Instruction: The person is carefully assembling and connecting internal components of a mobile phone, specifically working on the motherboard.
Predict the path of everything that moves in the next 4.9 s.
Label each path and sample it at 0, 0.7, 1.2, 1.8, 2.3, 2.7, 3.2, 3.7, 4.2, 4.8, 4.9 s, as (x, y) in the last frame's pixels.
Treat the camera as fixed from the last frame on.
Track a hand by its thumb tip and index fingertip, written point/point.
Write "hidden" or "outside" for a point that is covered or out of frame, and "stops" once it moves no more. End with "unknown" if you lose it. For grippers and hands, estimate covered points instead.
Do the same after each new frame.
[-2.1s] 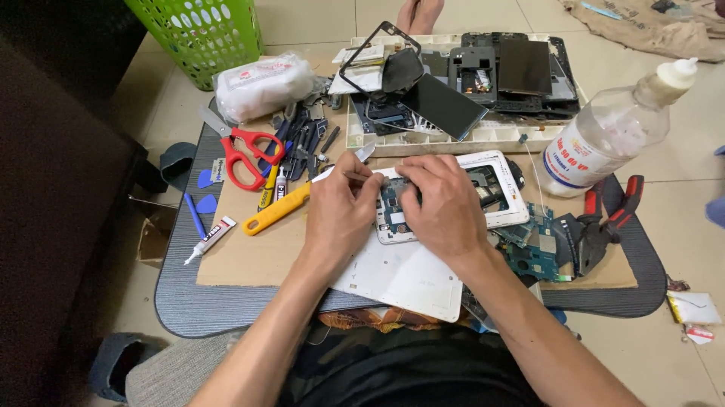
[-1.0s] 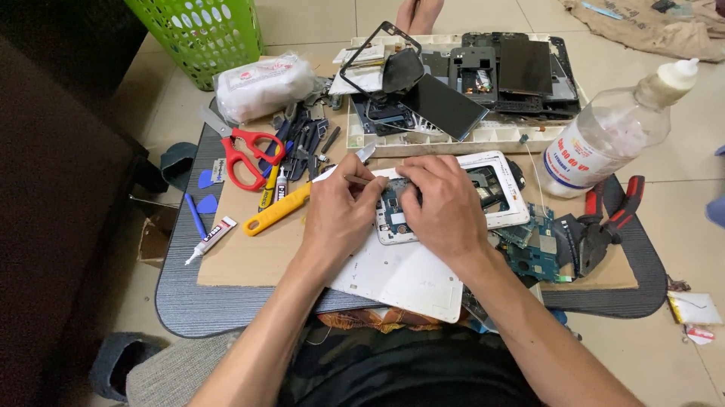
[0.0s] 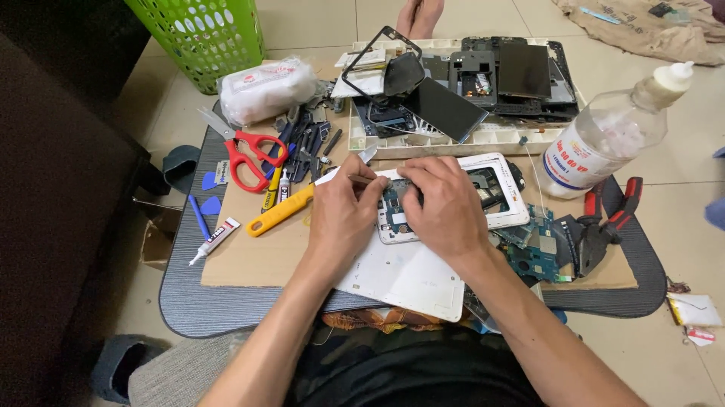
right hand: (411, 184)/(400, 173) (411, 184)/(398, 173) (411, 183)/(398, 172) (406, 184)/(399, 167) (396, 188)/(399, 182) (397, 185)/(397, 182) (409, 178)/(401, 168) stops

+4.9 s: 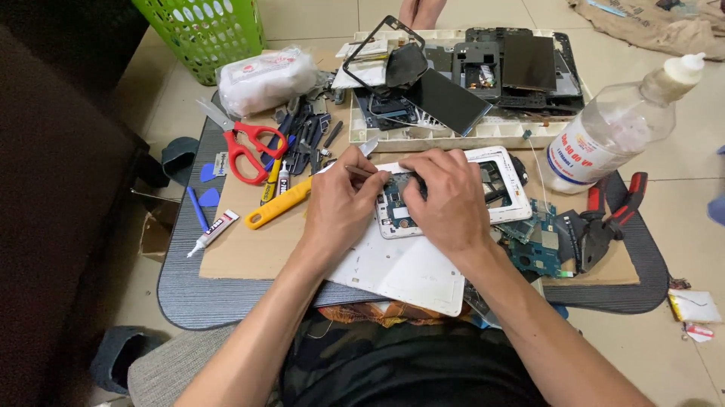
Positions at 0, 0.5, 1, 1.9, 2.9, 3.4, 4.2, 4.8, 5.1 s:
right hand: (411, 175)/(401, 165) (411, 179)/(400, 167) (410, 179)/(400, 167) (411, 180)/(399, 168) (393, 187)/(399, 179) (398, 181)/(399, 177) (408, 176)/(405, 159) (411, 183)/(403, 164) (411, 184)/(405, 164)

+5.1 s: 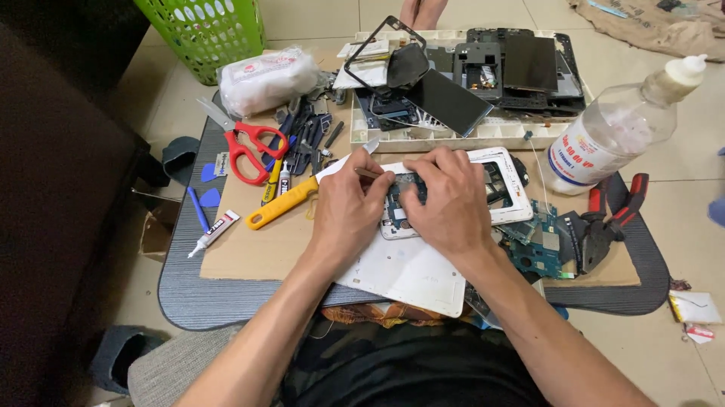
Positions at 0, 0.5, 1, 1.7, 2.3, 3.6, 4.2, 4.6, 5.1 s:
metal tweezers: (369, 173) (364, 175) (368, 177) (381, 185) (374, 182) hidden hidden (371, 175) (363, 177)
left hand: (389, 176)/(384, 179) (383, 177)/(378, 179) (386, 179)/(381, 181) (391, 184)/(389, 185) (390, 183)/(386, 186) (392, 191)/(394, 204) (394, 188)/(398, 198) (386, 175)/(386, 180) (385, 176)/(381, 180)

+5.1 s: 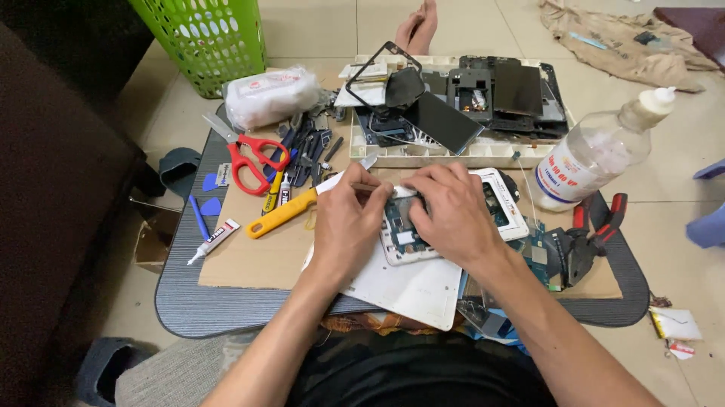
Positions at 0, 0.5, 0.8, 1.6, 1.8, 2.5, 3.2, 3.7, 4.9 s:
metal tweezers: (367, 188) (382, 208) (379, 204) (384, 191) (384, 193) (388, 193) (380, 188) stops
left hand: (388, 187)/(384, 191) (397, 206)/(393, 212) (395, 201)/(391, 209) (397, 194)/(392, 195) (399, 195)/(392, 195) (401, 195)/(394, 197) (394, 190)/(389, 190) (395, 186)/(390, 190) (404, 183)/(393, 182)
right hand: (417, 200)/(405, 188) (414, 188)/(405, 181) (414, 188)/(406, 182) (416, 184)/(409, 181) (412, 183)/(407, 182) (410, 183)/(407, 180) (411, 184)/(406, 181) (399, 202)/(403, 182) (419, 190)/(406, 181)

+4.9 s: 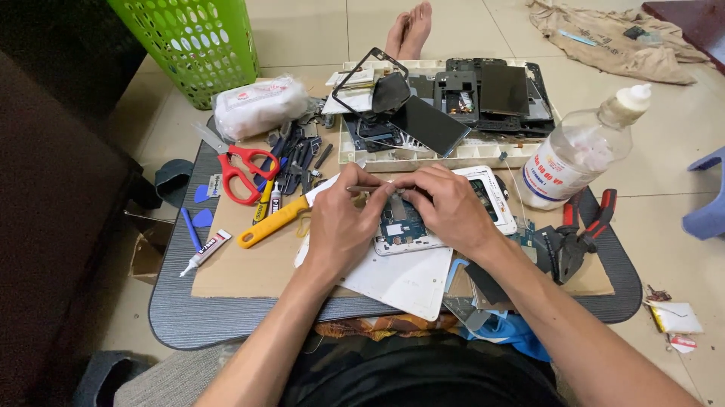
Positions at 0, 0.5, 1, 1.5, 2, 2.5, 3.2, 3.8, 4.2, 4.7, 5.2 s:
left hand: (391, 186)/(381, 185) (393, 188)/(379, 187) (390, 191)/(379, 190) (375, 188)/(369, 188) (385, 193)/(378, 194) (372, 188)/(367, 189) (372, 188)/(370, 190) (376, 191)/(372, 191) (377, 190)/(372, 190) (380, 192)/(377, 192) (373, 189)/(371, 189)
right hand: (407, 193)/(394, 185) (404, 195)/(400, 190) (405, 200)/(401, 193) (390, 208)/(395, 182) stops

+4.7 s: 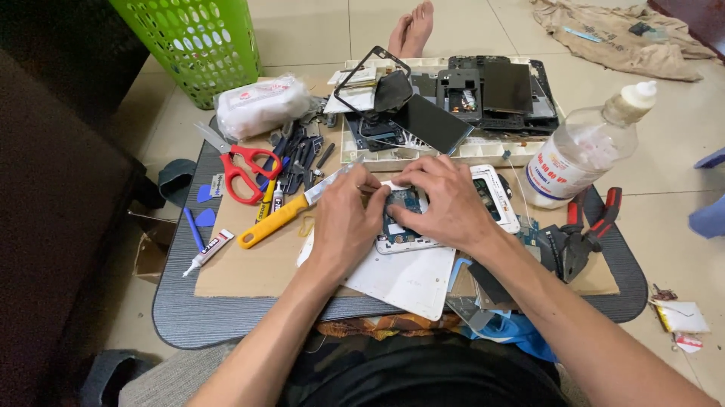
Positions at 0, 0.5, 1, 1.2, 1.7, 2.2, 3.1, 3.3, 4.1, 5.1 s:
metal tweezers: (368, 190) (361, 190) (358, 189) (362, 189) (372, 191) (363, 190) (369, 194) (352, 181) (362, 184) (362, 187)
left hand: (382, 190)/(379, 190) (375, 188)/(373, 188) (377, 189)/(371, 189) (380, 190)/(376, 189) (387, 192)/(382, 192) (382, 189)/(376, 190) (385, 193)/(382, 194) (364, 180)/(364, 184) (386, 188)/(378, 187) (385, 187)/(376, 188)

